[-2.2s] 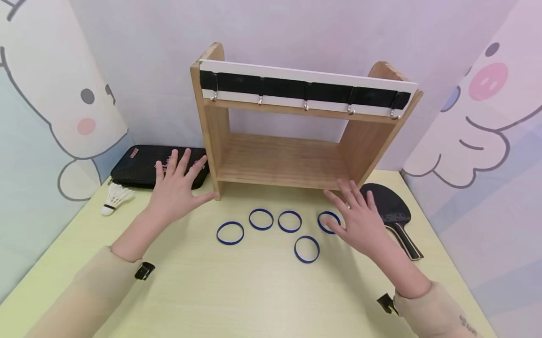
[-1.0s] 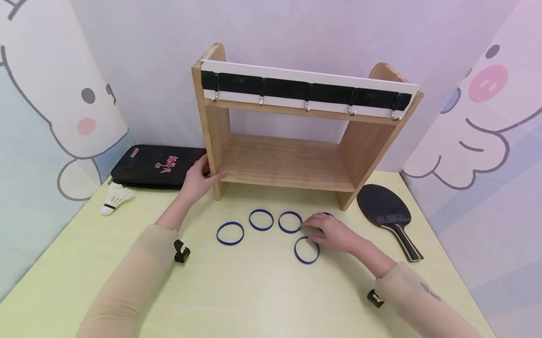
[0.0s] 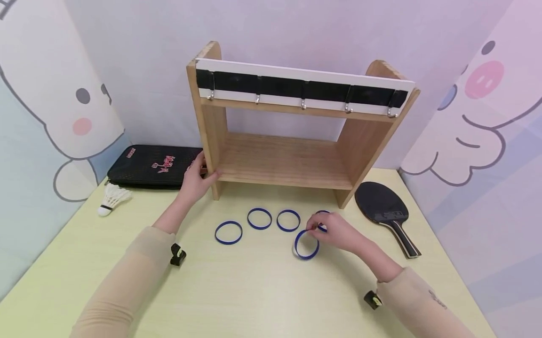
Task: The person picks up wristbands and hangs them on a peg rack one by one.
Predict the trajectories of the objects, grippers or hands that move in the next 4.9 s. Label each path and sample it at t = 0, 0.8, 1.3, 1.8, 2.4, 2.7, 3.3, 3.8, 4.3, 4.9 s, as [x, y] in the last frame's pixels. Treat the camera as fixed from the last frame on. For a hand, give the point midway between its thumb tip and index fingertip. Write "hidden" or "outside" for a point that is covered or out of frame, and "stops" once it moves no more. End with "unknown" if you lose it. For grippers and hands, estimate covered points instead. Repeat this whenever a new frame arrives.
blue silicone wristband: [307, 244] [296, 231] [285, 207] [262, 177] [225, 128] [213, 114] stops
right hand: [309, 235] [302, 225] [298, 199] [281, 166] [248, 125] [236, 114] [236, 119] [230, 163] [228, 209] [230, 227]

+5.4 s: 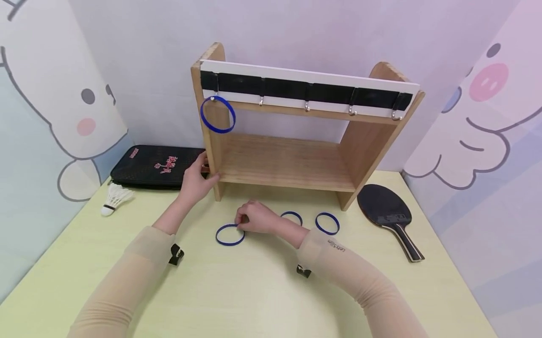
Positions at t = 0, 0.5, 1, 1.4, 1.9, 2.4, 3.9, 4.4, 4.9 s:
blue silicone wristband: [230, 235] [241, 232] [245, 225] [258, 210] [265, 191] [270, 148] [261, 118] stops
right hand: [236, 230] [240, 223] [248, 217] [263, 205] [278, 185] [290, 145] [284, 139] [269, 182] [268, 217]

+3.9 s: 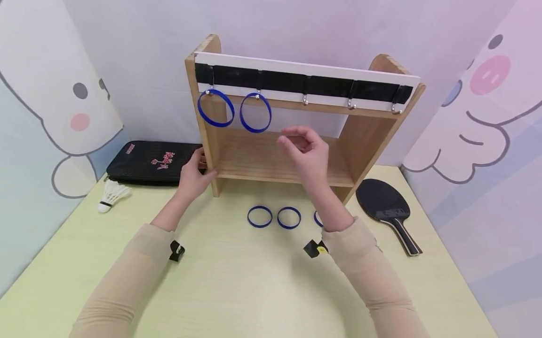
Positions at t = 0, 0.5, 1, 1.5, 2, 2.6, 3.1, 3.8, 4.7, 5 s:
blue silicone wristband: [260, 217] [260, 217] [260, 217] [259, 216] [260, 217] [261, 215] [265, 207] [283, 192] [305, 139] [305, 122]
right hand: [281, 134] [267, 178] [266, 213] [268, 225] [266, 227] [269, 223] [273, 215] [288, 189] [322, 125] [324, 106]

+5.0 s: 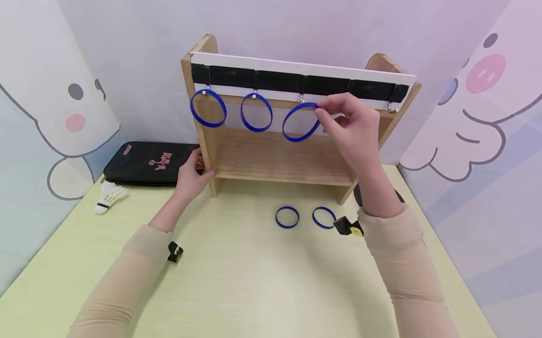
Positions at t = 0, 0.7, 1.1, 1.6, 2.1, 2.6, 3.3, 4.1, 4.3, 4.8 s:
blue silicone wristband: [287, 217] [287, 217] [287, 217] [287, 217] [287, 217] [287, 217] [287, 217] [288, 213] [289, 213] [299, 213]
right hand: [320, 105] [312, 102] [316, 107] [314, 147] [298, 192] [296, 220] [294, 229] [297, 222] [300, 221] [308, 214]

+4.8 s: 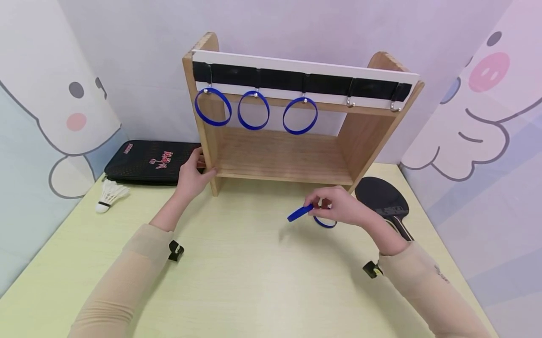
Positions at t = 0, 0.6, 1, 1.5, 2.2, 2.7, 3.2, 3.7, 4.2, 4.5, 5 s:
blue silicone wristband: [301, 212] [325, 197] [339, 178] [359, 129] [346, 119] [342, 119] stops
right hand: [309, 213] [335, 191] [350, 166] [373, 108] [360, 95] [363, 100] [352, 145] [341, 182] [334, 209] [331, 222] [329, 231]

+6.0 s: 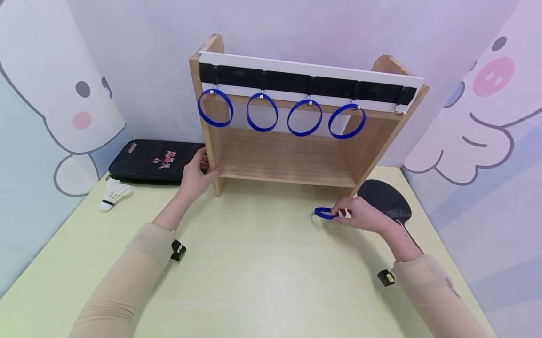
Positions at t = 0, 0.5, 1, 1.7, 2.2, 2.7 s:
blue silicone wristband: [326, 213] [330, 202] [343, 191] [375, 165] [399, 129] [393, 123]
right hand: [335, 221] [342, 208] [357, 190] [394, 153] [421, 109] [413, 102]

